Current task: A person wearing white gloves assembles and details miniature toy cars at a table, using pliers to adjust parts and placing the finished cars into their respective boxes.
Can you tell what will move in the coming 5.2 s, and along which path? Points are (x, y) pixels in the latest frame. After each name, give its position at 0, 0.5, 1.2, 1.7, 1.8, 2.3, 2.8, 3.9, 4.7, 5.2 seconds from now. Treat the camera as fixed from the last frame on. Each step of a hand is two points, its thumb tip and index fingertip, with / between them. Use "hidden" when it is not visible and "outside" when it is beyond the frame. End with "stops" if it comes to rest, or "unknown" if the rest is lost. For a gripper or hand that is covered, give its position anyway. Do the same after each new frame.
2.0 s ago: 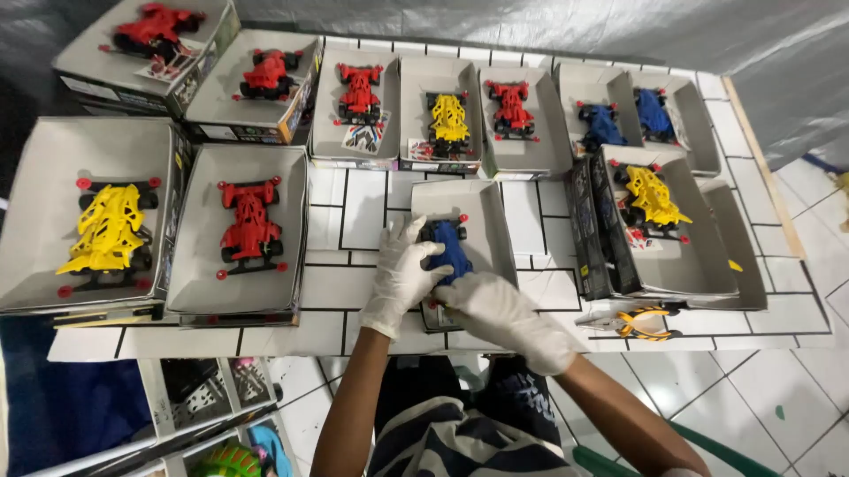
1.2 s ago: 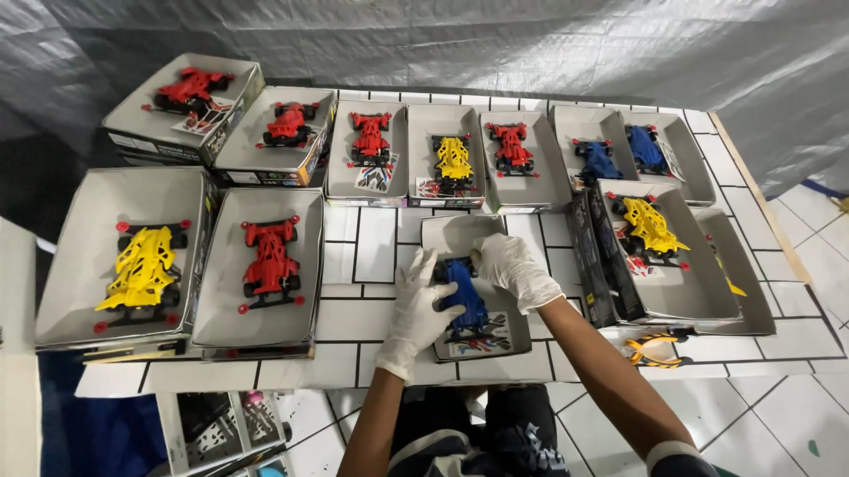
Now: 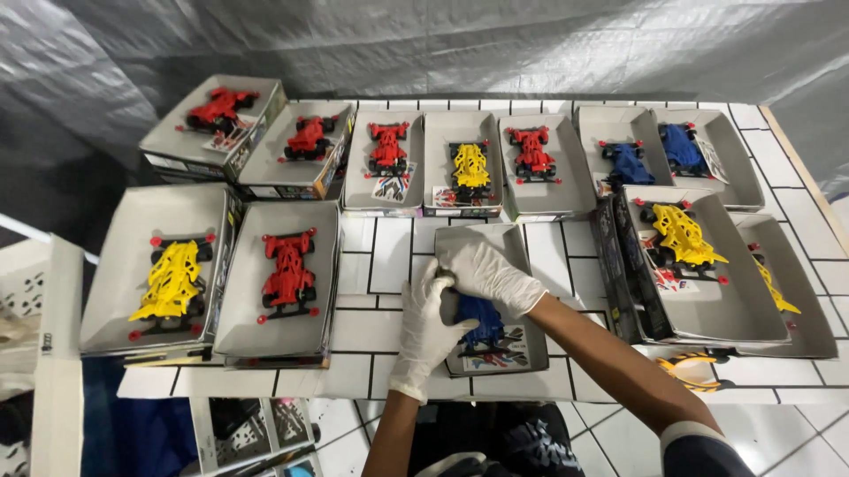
blue toy car body shell: (479, 315) (488, 323) (483, 314) (494, 295) (500, 292) (508, 292) (488, 279) (491, 279) (498, 283) (505, 280)
black toy car chassis: (479, 318) (481, 323) (482, 317) (481, 301) (482, 297) (472, 288) (444, 277) (438, 285) (443, 284) (405, 280)
left hand: (479, 326)/(451, 282) (478, 330)/(456, 289) (481, 324)/(458, 285) (477, 322)/(461, 307) (478, 321)/(462, 305) (446, 277)/(452, 272) (431, 253)/(454, 246) (413, 269)/(437, 255) (392, 284)/(442, 258) (360, 270)/(401, 243)
right hand: (442, 271)/(460, 275) (456, 266)/(472, 272) (446, 267)/(449, 260) (477, 336)/(498, 316) (473, 332)/(490, 302) (475, 315)/(475, 295) (470, 307)/(475, 298) (468, 310)/(478, 303) (462, 332)/(482, 285) (486, 328)/(500, 293)

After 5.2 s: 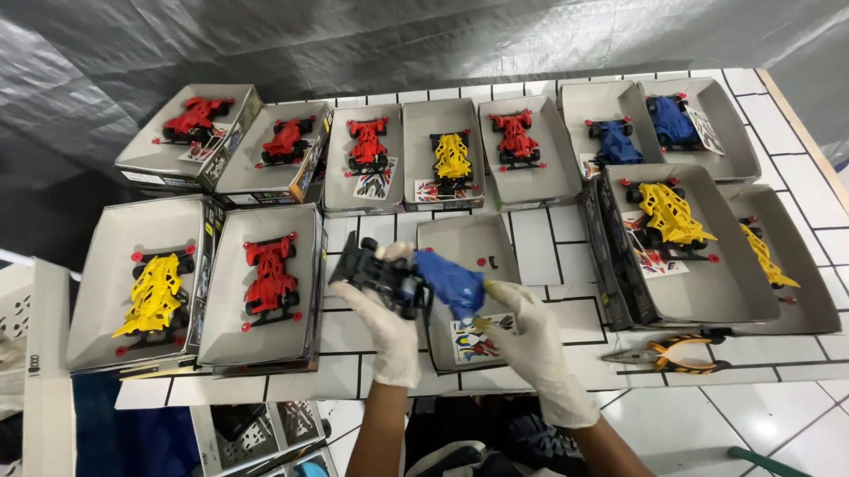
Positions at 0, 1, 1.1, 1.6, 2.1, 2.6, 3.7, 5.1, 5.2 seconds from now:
blue toy car body shell: (451, 284) (479, 266) stops
black toy car chassis: (383, 280) (447, 308) (448, 313) (451, 309) (433, 292) (432, 283) (445, 282) (461, 277) (460, 278)
left hand: (334, 273)/(379, 242) (426, 243)/(453, 273) (427, 250)/(456, 270) (424, 258)/(434, 285) (402, 241)/(414, 261) (373, 286)/(406, 255) (415, 286)/(425, 279) (426, 296)/(435, 283) (433, 276)/(438, 281)
right hand: (471, 323)/(484, 286) (478, 320)/(479, 303) (474, 318)/(476, 309) (463, 326)/(462, 314) (477, 297)/(473, 276) (465, 304)/(467, 280) (464, 306)/(459, 298) (464, 313)/(456, 307) (463, 314)/(455, 306)

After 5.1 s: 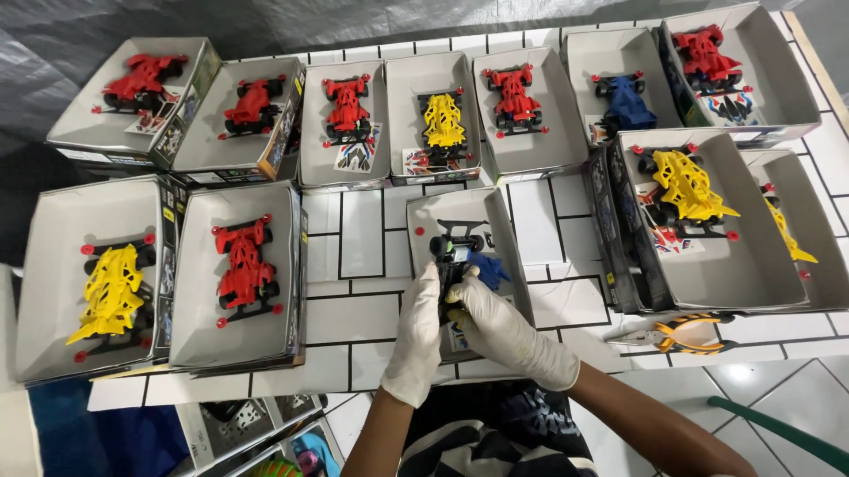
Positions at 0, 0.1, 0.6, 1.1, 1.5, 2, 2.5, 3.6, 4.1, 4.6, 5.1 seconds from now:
black toy car chassis: (452, 262) (450, 264) (449, 262) (433, 255) (412, 248) (421, 264) (408, 262) (410, 267) (434, 263) (442, 273) (452, 276)
left hand: (415, 280)/(424, 265) (421, 262)/(427, 265) (424, 259)/(430, 264) (419, 235)/(444, 237) (391, 247)/(420, 225) (417, 298)/(406, 283) (389, 268)/(409, 244) (411, 259)/(426, 248) (432, 284)/(433, 274) (434, 295)/(432, 296) (432, 283)/(436, 284)
right hand: (456, 306)/(446, 300) (454, 306)/(445, 298) (455, 311)/(448, 289) (464, 302)/(459, 285) (478, 282)/(461, 272) (440, 288)/(443, 286) (461, 279)/(456, 270) (475, 282)/(467, 271) (461, 291)/(460, 274) (463, 312)/(458, 294) (475, 322)/(460, 294)

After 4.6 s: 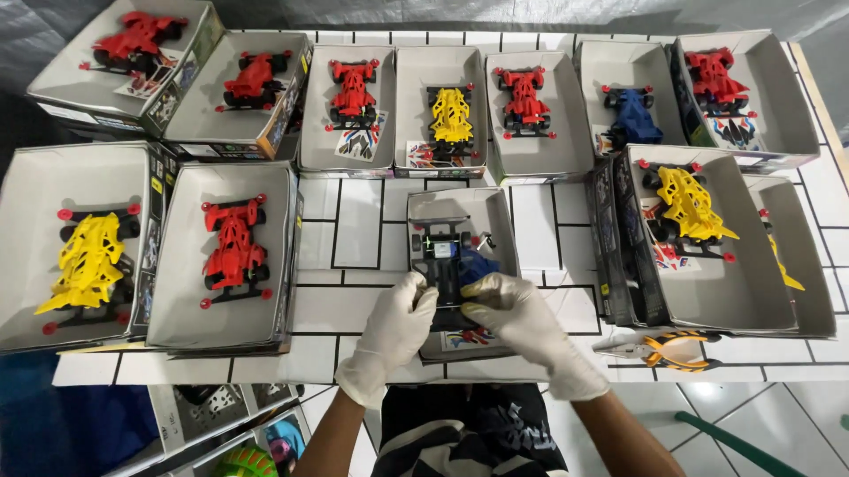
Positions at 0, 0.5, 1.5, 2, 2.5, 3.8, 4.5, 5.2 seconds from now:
black toy car chassis: (444, 272) (456, 275) (447, 255) stops
left hand: (435, 294)/(432, 294) (434, 281)/(436, 282) (386, 330)/(409, 343) (490, 336)/(502, 351) (494, 326)/(486, 354) (470, 315)/(473, 336) (494, 317)/(496, 338) (437, 309)/(459, 289)
right hand: (464, 312)/(460, 294) (476, 324)/(463, 295) (487, 320)/(476, 297) (498, 339)/(503, 328) (503, 328)/(509, 326) (478, 317)/(496, 302) (504, 320)/(533, 319) (517, 311)/(500, 294)

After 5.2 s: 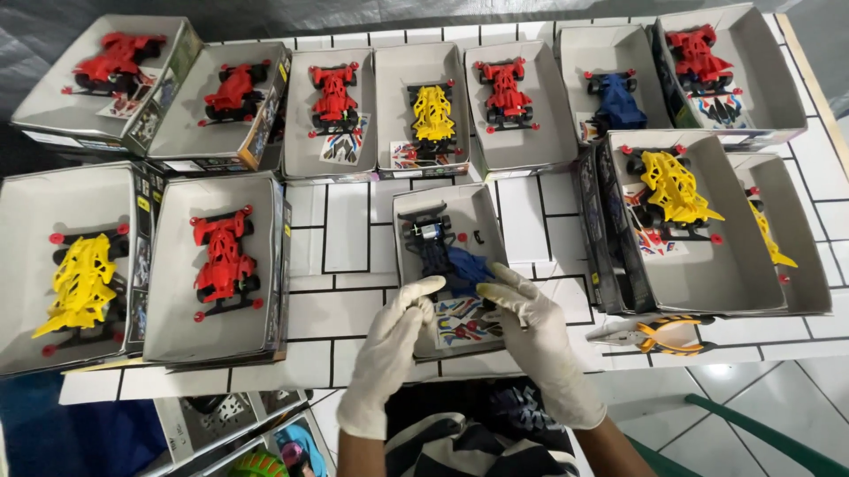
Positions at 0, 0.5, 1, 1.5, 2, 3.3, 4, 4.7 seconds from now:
black toy car chassis: (432, 249) (432, 249) (432, 249) (432, 249) (432, 249) (428, 256) (440, 243) (424, 321)
thin metal axle with wheel: hidden (458, 345) (458, 334) (457, 324) (457, 314) hidden hidden hidden
left hand: (420, 309)/(442, 287) (433, 326)/(425, 297) (440, 361)/(425, 360) (421, 325)/(430, 298) (457, 320)/(446, 344) (440, 303)/(418, 279) (421, 314)/(432, 276) (401, 283)/(418, 278)
right hand: (503, 305)/(484, 289) (458, 359)/(443, 339) (455, 377)/(431, 371) (470, 318)/(460, 296) (472, 327)/(476, 311) (495, 323)/(465, 310) (463, 278)/(469, 256) (523, 334)/(461, 296)

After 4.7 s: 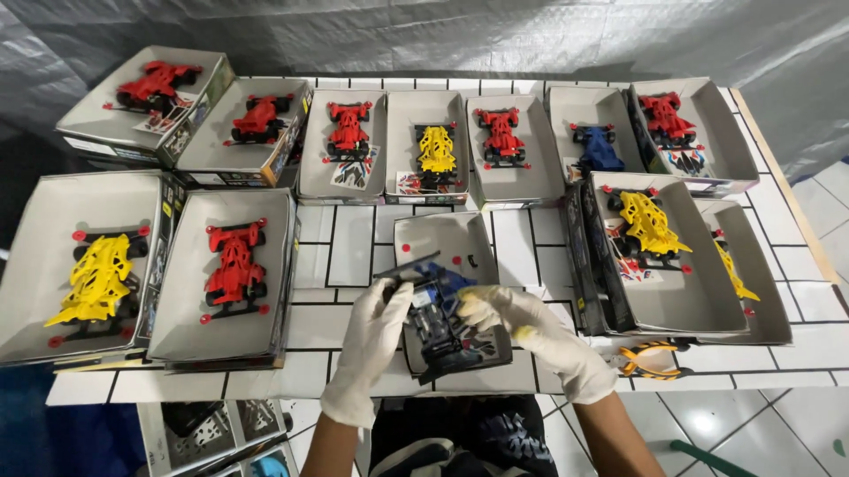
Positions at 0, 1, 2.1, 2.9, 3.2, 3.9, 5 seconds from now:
black toy car chassis: (432, 318) (466, 347) (457, 297) (447, 272) stops
thin metal axle with wheel: hidden hidden hidden (419, 303) (442, 300) (397, 316) hidden
left hand: (411, 286)/(424, 285) (448, 334)/(453, 324) (423, 273)/(433, 273) (421, 309)/(432, 311) (446, 308)/(453, 315) (401, 315)/(407, 320) (464, 338)/(463, 350)
right hand: (522, 330)/(464, 302) (487, 333)/(486, 320) (464, 312)/(478, 302) (470, 288)/(483, 275) (452, 327)/(455, 314) (500, 358)/(505, 338) (469, 346)/(475, 325)

